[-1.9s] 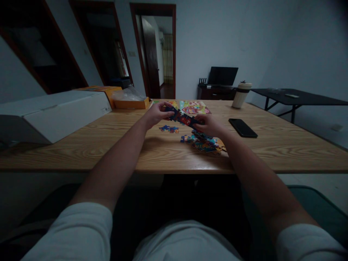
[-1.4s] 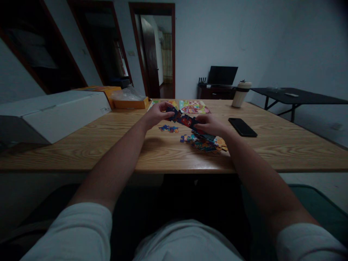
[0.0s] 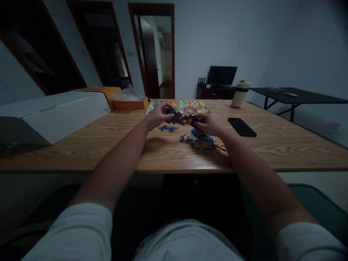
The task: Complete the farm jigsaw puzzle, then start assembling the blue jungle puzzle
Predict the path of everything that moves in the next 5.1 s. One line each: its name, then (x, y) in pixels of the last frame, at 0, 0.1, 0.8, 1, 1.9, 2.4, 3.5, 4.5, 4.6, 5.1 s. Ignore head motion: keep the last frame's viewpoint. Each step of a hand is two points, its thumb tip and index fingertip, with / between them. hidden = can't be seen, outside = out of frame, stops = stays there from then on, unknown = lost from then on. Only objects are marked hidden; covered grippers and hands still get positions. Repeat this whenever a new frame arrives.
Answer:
left hand: (175, 116)/(172, 110) (175, 117)/(172, 110) (175, 118)/(173, 111) (175, 118)/(173, 112) (183, 124)/(182, 118) (181, 122)/(183, 118) (184, 125)/(186, 121) (172, 125)/(174, 123) (174, 128)/(174, 125) (177, 135)/(178, 129)
right hand: (195, 124)/(194, 124) (194, 123)/(193, 124) (196, 120)/(195, 120) (194, 119)/(196, 122) (186, 128)/(188, 130) (189, 128)/(190, 127) (189, 129)/(182, 125) (204, 113)/(201, 111) (200, 118)/(199, 116) (198, 130)/(198, 128)

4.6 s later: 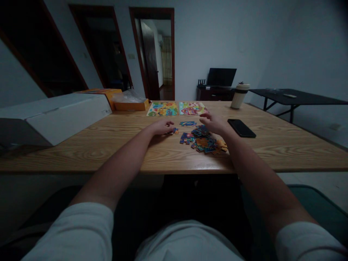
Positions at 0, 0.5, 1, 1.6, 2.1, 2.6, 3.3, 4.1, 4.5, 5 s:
pile of loose jigsaw pieces: (203, 141) (202, 141) (202, 140) (200, 138) (200, 138) (197, 136) (194, 135) (199, 138) stops
blue and purple jigsaw piece: (173, 130) (175, 130) (183, 133) (183, 133) (183, 133) (183, 133) (182, 133) (179, 131) (176, 132) (176, 132)
red and teal jigsaw piece: hidden hidden hidden hidden hidden hidden (199, 138) (222, 126) (222, 133) hidden
pale blue and yellow jigsaw piece: hidden hidden (221, 147) (221, 139) (222, 136) hidden hidden (224, 138) hidden hidden
left hand: (174, 129)/(175, 126) (177, 136)/(178, 131) (189, 140)/(189, 132) (188, 139)/(189, 135) (187, 139)/(189, 135) (187, 139)/(189, 136) (187, 139)/(189, 136) (183, 137)/(184, 131) (179, 137)/(180, 131) (177, 136)/(179, 129)
right hand: (200, 119)/(199, 118) (198, 131)/(198, 129) (219, 155)/(215, 142) (226, 143)/(219, 129) (228, 134)/(224, 132) (201, 145)/(202, 140) (197, 145)/(200, 143) (226, 123)/(221, 121) (224, 129)/(223, 130) (212, 136)/(212, 129)

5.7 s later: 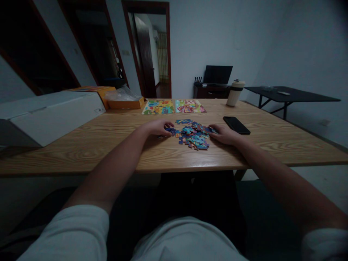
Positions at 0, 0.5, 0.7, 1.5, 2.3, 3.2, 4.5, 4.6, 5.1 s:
left hand: (172, 135)/(174, 128) (163, 136)/(167, 126) (166, 137)/(169, 129) (174, 134)/(173, 132) (175, 137)/(177, 131) (172, 138)/(174, 129) (163, 137)/(166, 126) (162, 138)/(167, 129) (170, 132)/(172, 127)
right hand: (209, 134)/(208, 127) (205, 138)/(202, 126) (198, 148)/(192, 133) (203, 137)/(200, 132) (209, 137)/(205, 131) (185, 126)/(184, 120) (204, 124)/(202, 119) (204, 126)/(201, 120) (201, 127)/(199, 118)

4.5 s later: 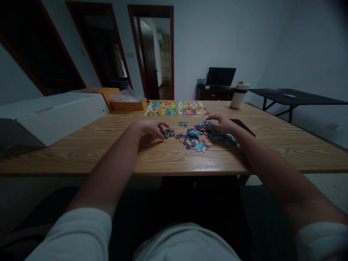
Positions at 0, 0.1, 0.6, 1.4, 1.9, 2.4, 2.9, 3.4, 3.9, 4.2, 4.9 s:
blue and purple jigsaw piece: (167, 133) (167, 134) (173, 130) (146, 122) (154, 125) (160, 130) stops
reddish-brown jigsaw piece: hidden hidden hidden (178, 140) (166, 150) stops
left hand: (165, 139)/(169, 128) (164, 140)/(169, 131) (172, 134)/(174, 129) (148, 129)/(149, 123) (154, 130)/(158, 124) (160, 134)/(161, 129) (154, 136)/(160, 132) (157, 137)/(162, 133) stops
right hand: (207, 126)/(206, 121) (207, 128)/(204, 122) (204, 129)/(202, 120) (173, 143)/(174, 140) (180, 136)/(180, 134) (181, 136)/(183, 132) (186, 131)/(186, 130) (177, 133)/(180, 133) (172, 134)/(174, 132) (175, 134)/(175, 129) (173, 126)/(171, 124)

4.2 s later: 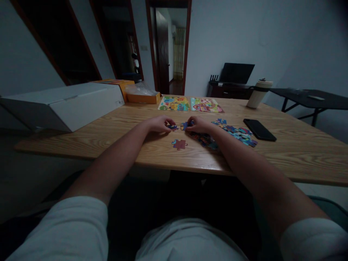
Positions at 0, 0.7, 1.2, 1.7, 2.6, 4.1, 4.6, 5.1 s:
blue and orange jigsaw piece: hidden hidden hidden hidden hidden (189, 133) (176, 133) (175, 133)
right hand: (187, 129)/(187, 124) (186, 121)/(183, 119) (185, 124)/(183, 122) (184, 129)/(182, 125) (184, 130)/(176, 129) (191, 137)/(191, 132) (174, 137)/(175, 131) (175, 137)/(174, 134)

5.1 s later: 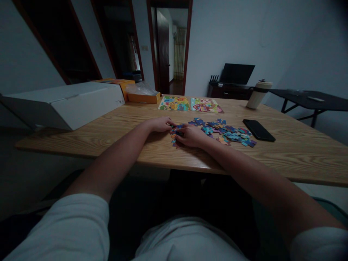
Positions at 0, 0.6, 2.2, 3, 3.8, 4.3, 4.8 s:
reddish-brown jigsaw piece: (176, 144) (176, 144) (176, 144) (183, 143) (173, 131) (171, 130) (166, 128)
right hand: (175, 137)/(175, 134) (183, 135)/(186, 139) (180, 134)/(178, 130) (190, 148)/(189, 144) (184, 135)/(185, 128) (188, 129)/(188, 126) (202, 116)/(200, 114)

